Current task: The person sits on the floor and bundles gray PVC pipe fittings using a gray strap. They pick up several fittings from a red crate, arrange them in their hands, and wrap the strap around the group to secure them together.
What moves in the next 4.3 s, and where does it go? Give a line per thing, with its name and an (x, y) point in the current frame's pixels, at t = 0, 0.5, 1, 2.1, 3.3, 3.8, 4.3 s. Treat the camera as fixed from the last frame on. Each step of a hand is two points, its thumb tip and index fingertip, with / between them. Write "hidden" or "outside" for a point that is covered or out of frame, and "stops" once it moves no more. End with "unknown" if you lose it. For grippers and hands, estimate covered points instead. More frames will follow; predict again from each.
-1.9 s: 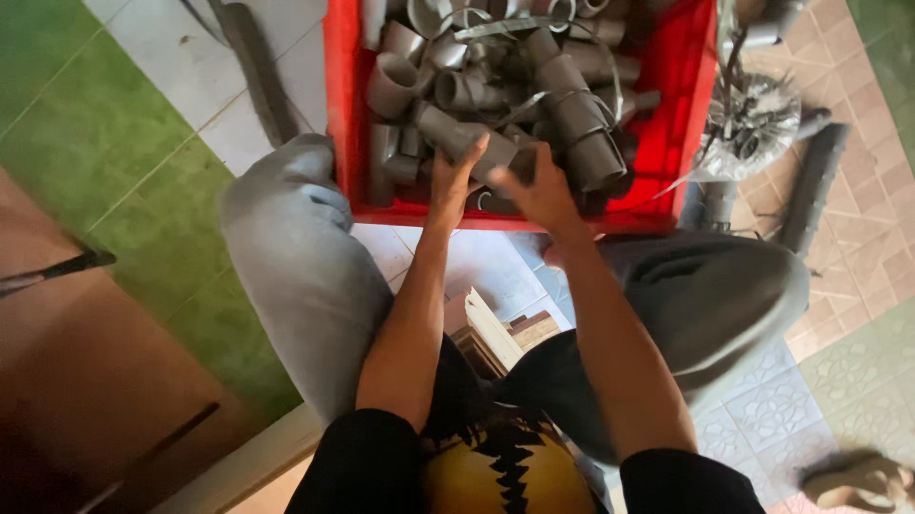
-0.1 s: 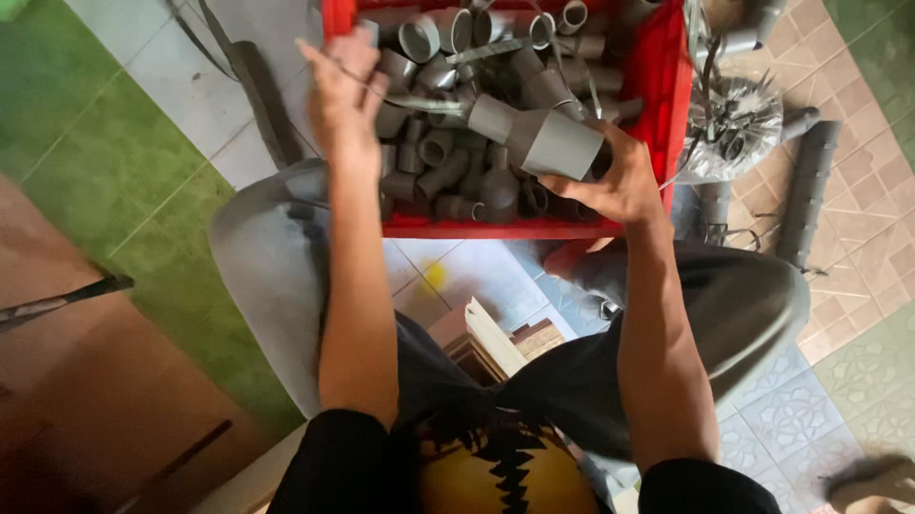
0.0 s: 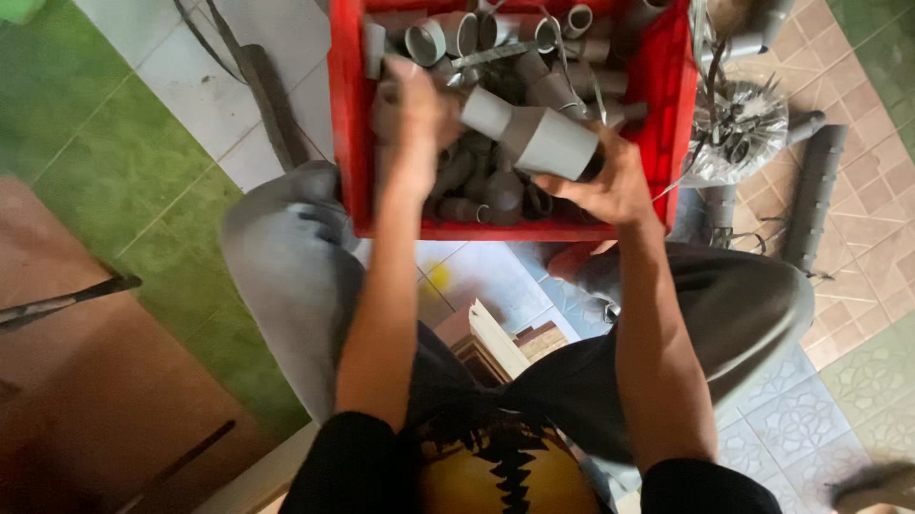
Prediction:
gray PVC reducer fitting: (536, 137) (533, 148) (552, 115) (536, 114) (552, 93) (504, 111) (535, 95)
gray plastic strap: (479, 60) (413, 113) (411, 48) (413, 68) (452, 50) stops
left hand: (383, 67)/(425, 77) (451, 83)/(490, 97) (459, 66)/(492, 61) (460, 74)/(487, 59) (413, 33)/(448, 32) unknown
right hand: (542, 180)/(568, 123) (542, 189)/(559, 132) (560, 168)/(579, 127) (544, 162)/(566, 116) (567, 147)/(575, 84) (500, 165)/(525, 116) (524, 157)/(544, 90)

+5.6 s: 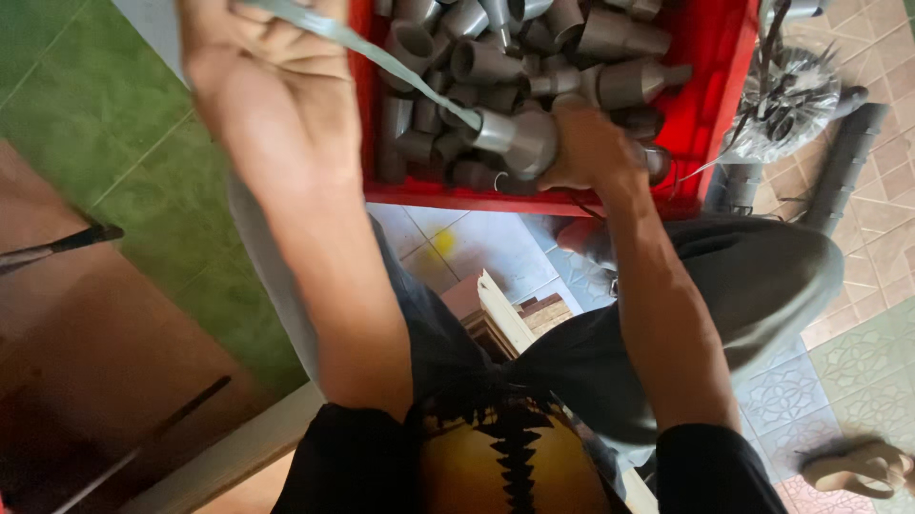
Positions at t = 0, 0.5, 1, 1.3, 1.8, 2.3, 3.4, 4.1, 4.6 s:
gray PVC reducer fitting: (526, 140) (543, 137) (515, 120) (531, 127) (526, 118) hidden (567, 125) stops
gray plastic strap: (365, 50) (346, 49) (339, 45) (353, 58) (376, 66) (437, 92) (517, 111) (525, 115) (511, 75)
stack of nested gray PVC fittings: (646, 163) (649, 162) (652, 160) (662, 161) (654, 161) (670, 157) stops
left hand: outside outside/(201, 25) outside outside (228, 2)/(266, 5) (284, 6)/(321, 32) (306, 4)/(348, 34) (371, 16)/(410, 52) (384, 39)/(398, 63)
right hand: (535, 191)/(546, 122) (578, 190)/(583, 114) (522, 174)/(535, 90) (546, 170)/(538, 96) (516, 160)/(535, 94) (515, 97)/(516, 138) (656, 54)/(596, 121) (608, 95)/(617, 88) (597, 115)/(622, 79)

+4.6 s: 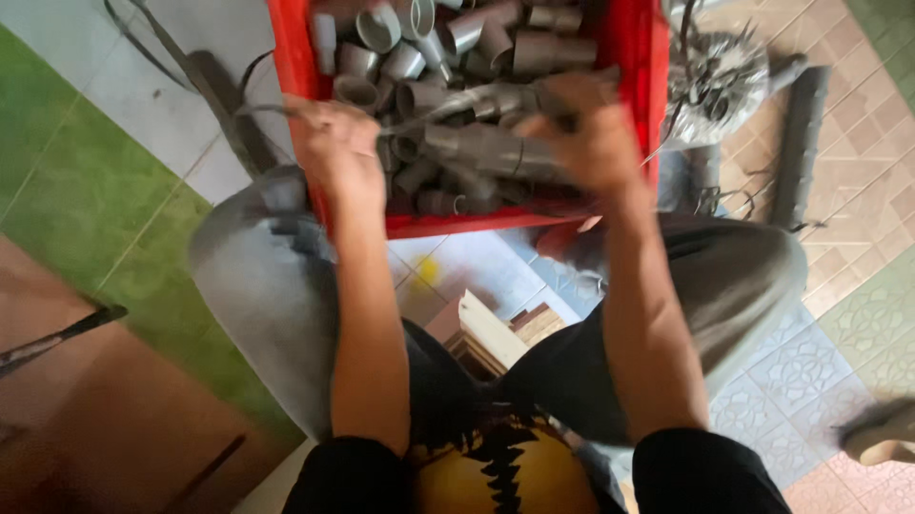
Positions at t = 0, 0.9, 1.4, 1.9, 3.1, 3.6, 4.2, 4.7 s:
gray PVC reducer fitting: (465, 146) (486, 151) (493, 152) (473, 149) stops
gray plastic strap: (436, 111) (337, 75) (339, 94) (350, 129) (423, 179) (445, 158) (453, 148) (443, 66)
stack of nested gray PVC fittings: (536, 160) (584, 163) (585, 171) (572, 167) stops
left hand: (316, 102)/(330, 121) (354, 78)/(399, 113) (385, 100)/(421, 136) (379, 103)/(411, 132) (299, 113)/(352, 139) (286, 86)/(358, 126) (337, 81)/(386, 116) (468, 40)/(502, 73)
right hand: (524, 133)/(541, 96) (471, 175)/(487, 182) (472, 188)/(487, 182) (462, 190)/(471, 193) (466, 204)/(470, 192) (509, 177)/(495, 164) (498, 155)/(509, 145) (516, 122)/(518, 124)

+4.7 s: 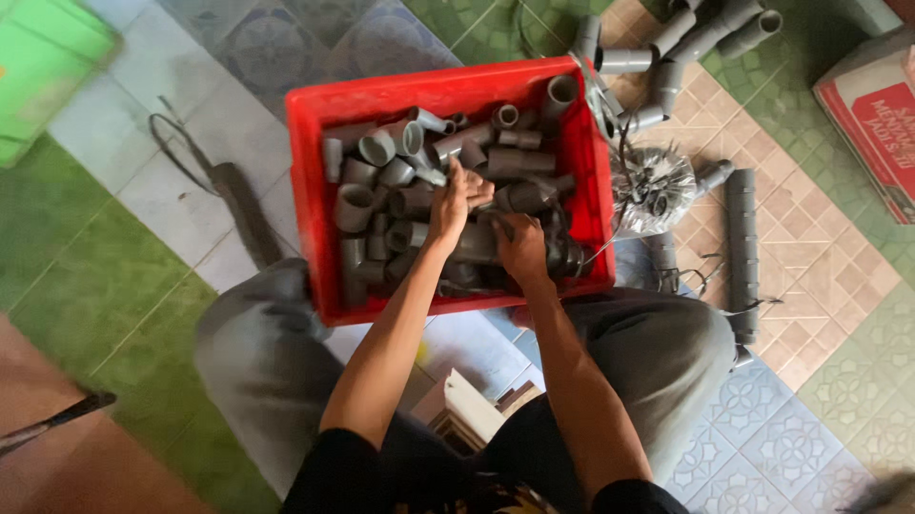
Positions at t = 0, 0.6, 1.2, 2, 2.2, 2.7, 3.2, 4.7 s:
gray plastic strap: (432, 177) (536, 208) (548, 225) (448, 206) (460, 197) (474, 199) (478, 214) (434, 118)
gray PVC reducer fitting: (515, 164) (534, 167) (526, 150) (375, 172) (383, 171) (370, 208) (384, 211) (383, 209)
left hand: (451, 160)/(480, 182) (521, 168)/(511, 164) (521, 167)/(496, 146) (398, 231)/(411, 194) (416, 227)/(408, 193) (389, 208)/(365, 188) (364, 202)/(382, 192) (470, 215)/(469, 215)
right hand: (494, 219)/(496, 221) (514, 186)/(499, 194) (524, 176)/(512, 179) (462, 239)/(479, 236) (463, 214)/(480, 230) (573, 144)/(565, 173) (500, 242)/(495, 239) (496, 222)/(502, 228)

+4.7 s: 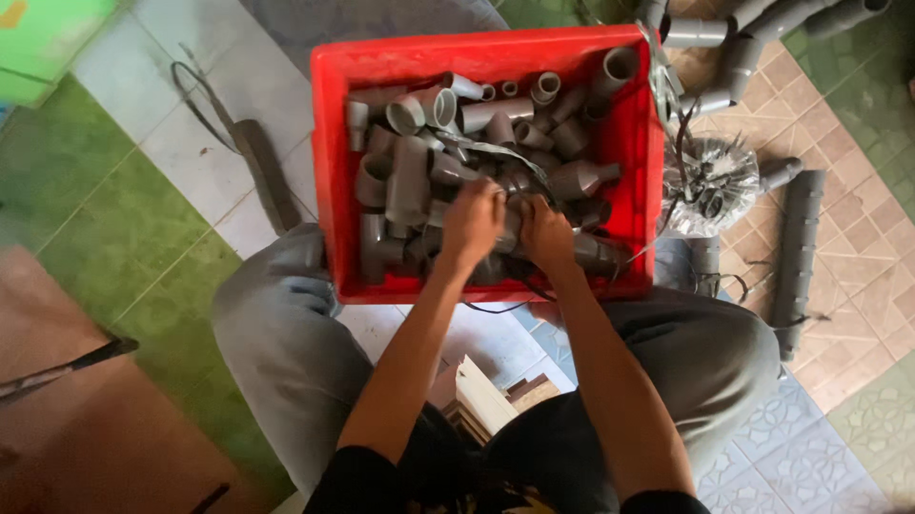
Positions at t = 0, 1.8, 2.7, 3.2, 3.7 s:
gray PVC reducer with narrow tip: (576, 180) (502, 151) (473, 162) stops
left hand: (497, 194)/(495, 194) (510, 159)/(475, 140) (537, 132)/(536, 131) (525, 190)/(525, 177) (524, 146)/(532, 142)
right hand: (524, 202)/(529, 208) (555, 134)/(561, 150) (539, 137)/(543, 142) (539, 180)/(553, 174) (532, 171)/(548, 160)

